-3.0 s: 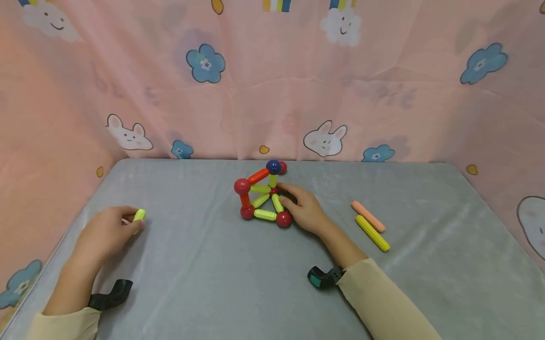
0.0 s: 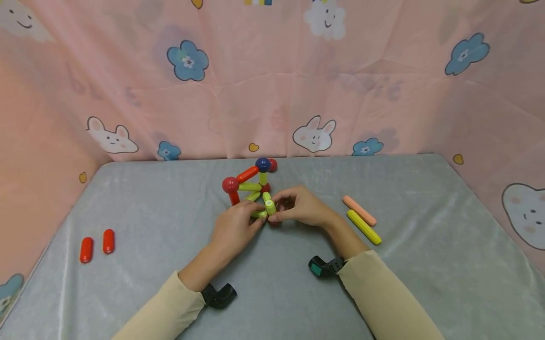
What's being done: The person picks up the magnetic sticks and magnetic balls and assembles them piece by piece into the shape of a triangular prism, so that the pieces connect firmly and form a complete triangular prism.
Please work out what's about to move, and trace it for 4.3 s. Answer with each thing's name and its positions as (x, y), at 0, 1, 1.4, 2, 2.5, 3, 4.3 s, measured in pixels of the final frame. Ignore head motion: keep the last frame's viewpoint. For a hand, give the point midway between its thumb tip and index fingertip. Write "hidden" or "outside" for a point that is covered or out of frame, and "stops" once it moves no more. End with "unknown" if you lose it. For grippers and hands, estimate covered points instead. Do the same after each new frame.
red magnetic ball: (272, 165) (272, 165) (272, 165) (272, 165) (274, 166) (278, 163) (276, 195)
right hand: (278, 214) (279, 215) (279, 216) (285, 191) (276, 164) (283, 159) (279, 195)

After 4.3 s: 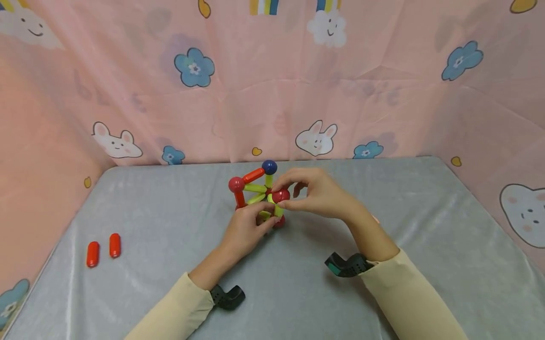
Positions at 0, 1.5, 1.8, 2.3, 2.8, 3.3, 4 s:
magnetic stick-and-ball structure: (257, 194) (257, 194) (257, 194) (259, 195) (270, 195) stops
short lime-green magnetic stick: (278, 211) (280, 213) (280, 213) (280, 213) (293, 208) stops
red magnetic ball: (281, 196) (282, 200) (282, 200) (281, 200) (295, 195) stops
long yellow magnetic stick: (368, 228) (368, 228) (368, 228) (365, 226) (353, 213) (341, 197) (315, 178)
left hand: (286, 213) (258, 200) (243, 184) (251, 192) (261, 197) (265, 203) (266, 207)
right hand: (284, 197) (374, 219) (369, 220) (362, 220) (348, 208) (337, 191) (313, 174)

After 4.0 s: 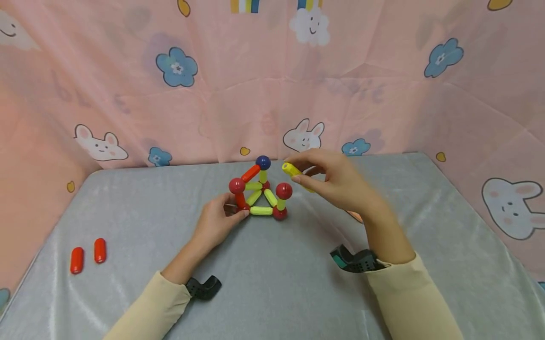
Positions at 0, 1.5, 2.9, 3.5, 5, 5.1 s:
long yellow magnetic stick: (298, 177) (261, 193) (266, 199) stops
left hand: (254, 207) (255, 207) (255, 206) (276, 210) (281, 201) (280, 200)
right hand: (297, 173) (262, 191) (293, 173) (291, 204) stops

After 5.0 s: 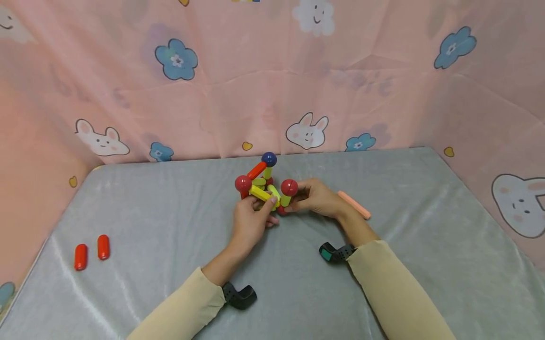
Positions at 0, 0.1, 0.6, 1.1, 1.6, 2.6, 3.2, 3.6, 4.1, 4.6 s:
short red magnetic stick: (103, 246) (103, 246) (103, 246) (103, 246) (116, 231) (145, 198) (201, 174) (246, 168) (257, 173) (265, 181)
left hand: (283, 197) (283, 197) (262, 228) (158, 207) (114, 235) (167, 189) (217, 174) (263, 174) (274, 177) (281, 185)

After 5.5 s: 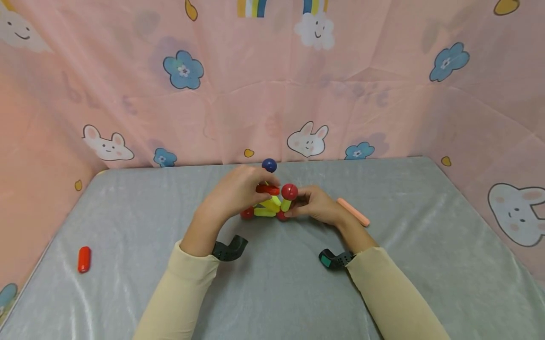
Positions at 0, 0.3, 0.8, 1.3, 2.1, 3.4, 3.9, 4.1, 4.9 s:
short lime-green magnetic stick: (285, 205) (285, 205) (284, 205) (281, 207) (274, 210) (249, 197) stops
red magnetic ball: (290, 192) (290, 192) (287, 192) (284, 194) (275, 198) (244, 181) (246, 184) stops
long yellow magnetic stick: (269, 204) (269, 204) (268, 205) (268, 205) (258, 201) (260, 180) stops
long peach magnetic stick: (353, 212) (353, 212) (353, 212) (353, 212) (353, 212) (353, 212) (353, 212) (353, 212) (332, 202)
short red magnetic stick: (268, 190) (266, 189) (265, 190) (264, 190) (257, 188) (254, 169) stops
left hand: (283, 193) (282, 193) (281, 193) (278, 192) (251, 185) (268, 177) (265, 179) (266, 179) (257, 182)
right hand: (292, 207) (292, 208) (290, 198) (288, 201) (280, 212) (295, 190) (319, 189) (339, 193) (334, 204)

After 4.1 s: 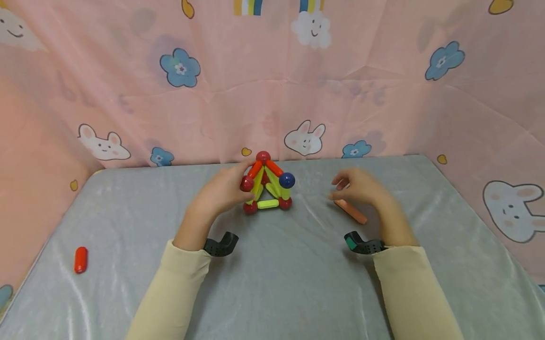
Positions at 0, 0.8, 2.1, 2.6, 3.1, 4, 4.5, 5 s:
long peach magnetic stick: (351, 211) (329, 198) (272, 192) (272, 189) (270, 188) (270, 184) (274, 188) (269, 189)
left hand: (264, 178) (255, 180) (256, 183) (257, 184) (257, 184) (261, 186) (269, 189) (271, 191)
right hand: (336, 191) (332, 202) (273, 205) (275, 202) (276, 199) (279, 193) (300, 179) (292, 199)

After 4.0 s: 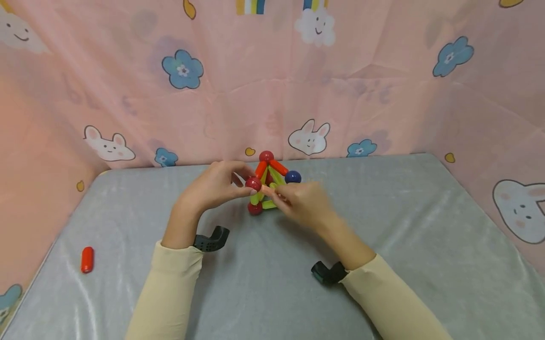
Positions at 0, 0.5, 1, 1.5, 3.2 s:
short red magnetic stick: (87, 260) (87, 260) (87, 260) (87, 260) (113, 225)
left hand: (264, 187) (273, 190) (275, 192) (276, 178) (128, 226)
right hand: (283, 194) (304, 179) (296, 200) stops

